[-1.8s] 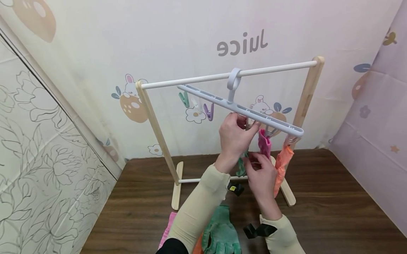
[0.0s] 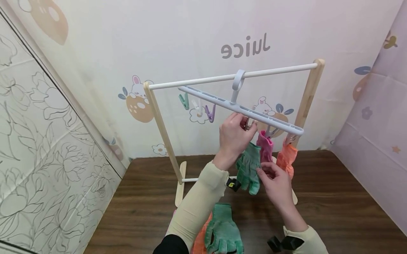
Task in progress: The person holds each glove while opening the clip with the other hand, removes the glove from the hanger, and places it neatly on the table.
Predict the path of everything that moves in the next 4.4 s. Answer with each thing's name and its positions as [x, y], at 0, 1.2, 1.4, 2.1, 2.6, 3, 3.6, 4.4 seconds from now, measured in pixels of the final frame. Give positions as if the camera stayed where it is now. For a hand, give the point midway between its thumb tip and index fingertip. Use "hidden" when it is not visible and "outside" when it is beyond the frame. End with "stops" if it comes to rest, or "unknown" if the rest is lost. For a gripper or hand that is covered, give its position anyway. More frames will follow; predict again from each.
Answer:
green glove: [249, 169] [249, 201] [249, 209] [247, 222] [250, 227] stops
right hand: [265, 168] [260, 191] [258, 197] [256, 211] [258, 217] [261, 219] [263, 201] [269, 170]

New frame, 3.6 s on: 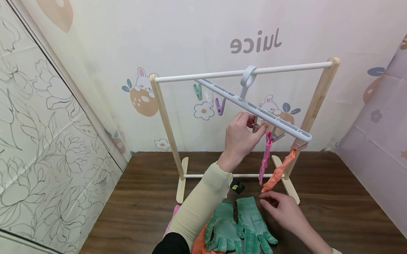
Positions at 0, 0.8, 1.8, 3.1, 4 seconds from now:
pink glove: [266, 157] [266, 157] [267, 154] [268, 159] [267, 169]
left hand: [268, 123] [269, 123] [269, 123] [278, 130] [291, 128]
right hand: [267, 201] [275, 171] [276, 151] [281, 151] [279, 153]

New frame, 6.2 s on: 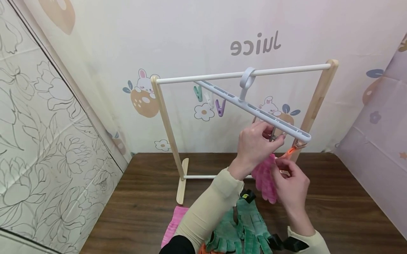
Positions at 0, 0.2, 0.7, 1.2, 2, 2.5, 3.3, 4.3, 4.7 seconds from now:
pink glove: [265, 177] [266, 180] [267, 188] [269, 197] [271, 215] [270, 222] [271, 225] stops
right hand: [283, 163] [282, 164] [282, 171] [280, 178] [281, 193] [277, 202] [281, 206] [293, 180] [289, 175]

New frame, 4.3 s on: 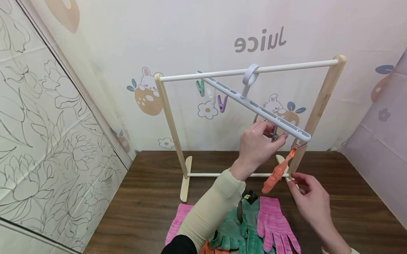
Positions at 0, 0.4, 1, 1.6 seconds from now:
right hand: [298, 179] [293, 174] [291, 164] [296, 159]

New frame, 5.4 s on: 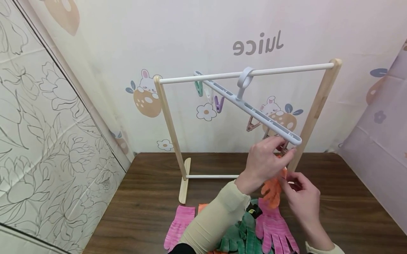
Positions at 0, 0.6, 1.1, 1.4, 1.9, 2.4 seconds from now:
orange glove: [273, 189] [286, 187] [298, 201] [298, 214] [296, 222] [295, 223]
right hand: [290, 177] [303, 178] [311, 185] [306, 193] [301, 202] [303, 202]

